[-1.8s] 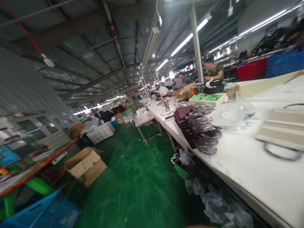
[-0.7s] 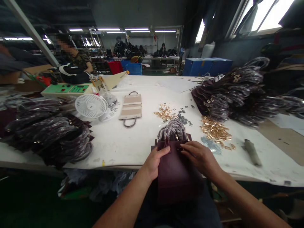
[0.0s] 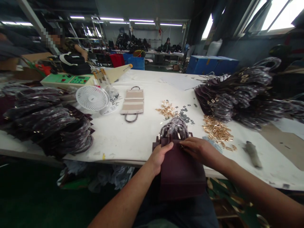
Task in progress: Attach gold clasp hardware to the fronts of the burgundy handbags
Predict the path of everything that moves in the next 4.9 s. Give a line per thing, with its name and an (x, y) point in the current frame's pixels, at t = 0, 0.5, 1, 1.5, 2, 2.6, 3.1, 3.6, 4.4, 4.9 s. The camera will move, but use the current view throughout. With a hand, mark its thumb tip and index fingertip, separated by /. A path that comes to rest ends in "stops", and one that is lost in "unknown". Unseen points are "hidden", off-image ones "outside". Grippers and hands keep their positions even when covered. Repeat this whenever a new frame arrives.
burgundy handbag panel with beige backing: (181, 168) (182, 169) (182, 169) (181, 169) (181, 169) (181, 167) (182, 168) (180, 177) (176, 173) (173, 176)
small gold strap loop: hidden hidden hidden hidden hidden hidden (223, 148) (179, 150) (179, 149) (170, 148)
left hand: (174, 144)/(177, 144) (175, 143)/(178, 143) (175, 144)/(177, 144) (174, 144)/(177, 145) (174, 143)/(176, 144) (169, 144)/(159, 133) (167, 146)/(165, 144) (170, 146)/(164, 152) (161, 145)/(162, 141) (161, 146)/(162, 145)
right hand: (185, 148)/(178, 144) (185, 147)/(180, 145) (183, 147)/(179, 145) (181, 148)/(178, 149) (180, 147)/(177, 148) (221, 140)/(219, 138) (225, 143)/(220, 141) (181, 150)/(181, 147) (184, 153)/(181, 149) (171, 153)/(170, 151)

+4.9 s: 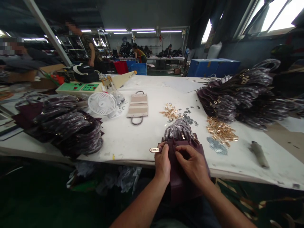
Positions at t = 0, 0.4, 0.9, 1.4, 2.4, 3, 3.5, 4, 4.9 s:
burgundy handbag panel with beige backing: (180, 172) (180, 174) (180, 175) (181, 175) (186, 167) (193, 169) (190, 151) (180, 166) (192, 169)
gold twist clasp: hidden hidden hidden hidden (184, 145) hidden hidden (185, 152) hidden
small gold strap loop: (175, 147) (176, 148) (175, 150) (174, 149) (172, 148) hidden hidden (173, 158) hidden
small gold strap loop: hidden hidden hidden hidden hidden (198, 142) hidden hidden (211, 146)
left hand: (167, 145)/(168, 145) (167, 145)/(169, 144) (169, 146)/(170, 145) (168, 147)/(170, 145) (171, 142)/(169, 141) (198, 148)/(206, 138) (199, 152)/(194, 147) (200, 150)/(196, 148) (200, 151)/(199, 141)
right hand: (177, 151)/(176, 149) (176, 150)/(175, 147) (176, 152)/(174, 149) (175, 151)/(172, 149) (204, 138)/(202, 137) (203, 143)/(200, 145) unknown

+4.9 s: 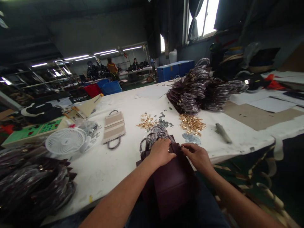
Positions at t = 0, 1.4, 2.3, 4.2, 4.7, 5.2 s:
burgundy handbag panel with beige backing: (172, 177) (174, 183) (173, 180) (116, 137) (114, 125) (113, 127)
burgundy handbag panel with beige backing: hidden hidden hidden (157, 149) (157, 149) (163, 169)
small gold strap loop: (181, 147) (183, 151) (184, 153) hidden hidden hidden
left hand: (175, 155)/(172, 145) (177, 153)/(174, 152) (177, 152)/(174, 153) (102, 120)/(103, 117) (115, 124)/(111, 121) (143, 165)/(139, 160)
right hand: (183, 147)/(182, 146) (184, 154)/(182, 151) (188, 154)/(188, 139) unknown

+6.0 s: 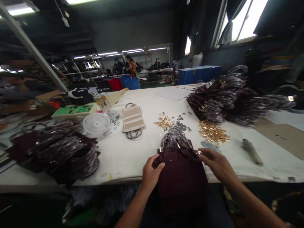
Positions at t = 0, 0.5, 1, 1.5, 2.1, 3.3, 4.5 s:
burgundy handbag panel with beige backing: (182, 181) (179, 186) stops
small gold strap loop: (198, 153) (171, 162) (170, 161) (174, 158) (175, 161) (166, 165) (166, 168)
left hand: (162, 162)/(159, 155) (165, 162)/(160, 164) (163, 163)/(160, 166) (163, 164)/(160, 167) (158, 167)/(161, 167) (159, 167)/(160, 163) (162, 169)/(162, 164)
right hand: (199, 154)/(199, 151) (174, 164)/(174, 164) (172, 164)/(172, 164) (173, 160)/(175, 153) (175, 162)/(177, 163) (166, 168)/(164, 165) (168, 171)/(165, 168)

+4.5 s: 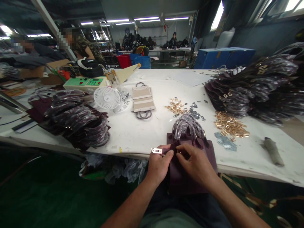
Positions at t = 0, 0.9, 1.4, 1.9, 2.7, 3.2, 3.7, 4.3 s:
burgundy handbag panel with beige backing: (188, 168) (188, 169) (188, 169) (188, 168) (189, 170) (188, 165) (188, 160) (189, 162)
small gold strap loop: (177, 151) (178, 151) (178, 152) (178, 151) (180, 151) (175, 146) (170, 146) hidden
left hand: (173, 150)/(173, 146) (170, 151)/(170, 149) (172, 150)/(171, 148) (174, 151)/(175, 147) (175, 152)/(176, 148) (171, 144)/(168, 140) (166, 144)/(159, 134) (193, 139)/(195, 136)
right hand: (179, 153)/(176, 151) (177, 154)/(177, 151) (178, 154)/(176, 151) (178, 153)/(176, 150) (180, 153)/(178, 150) (180, 147)/(180, 140) (233, 135)/(234, 137) (198, 149)/(196, 148)

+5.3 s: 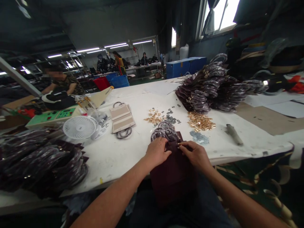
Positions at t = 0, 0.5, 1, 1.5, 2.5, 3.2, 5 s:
burgundy handbag panel with beige backing: (172, 174) (171, 173) (170, 173) (171, 174) (173, 175) (172, 172) (164, 162)
left hand: (169, 152)/(167, 144) (172, 151)/(169, 144) (171, 149)/(170, 145) (170, 147)/(169, 146) (173, 149)/(172, 148) (173, 148)/(169, 148) (143, 164)/(140, 157)
right hand: (180, 146)/(179, 146) (178, 149)/(177, 148) (179, 149)/(177, 147) (179, 151)/(175, 147) (182, 151)/(178, 152) (176, 149)/(178, 147) (157, 125)/(158, 122)

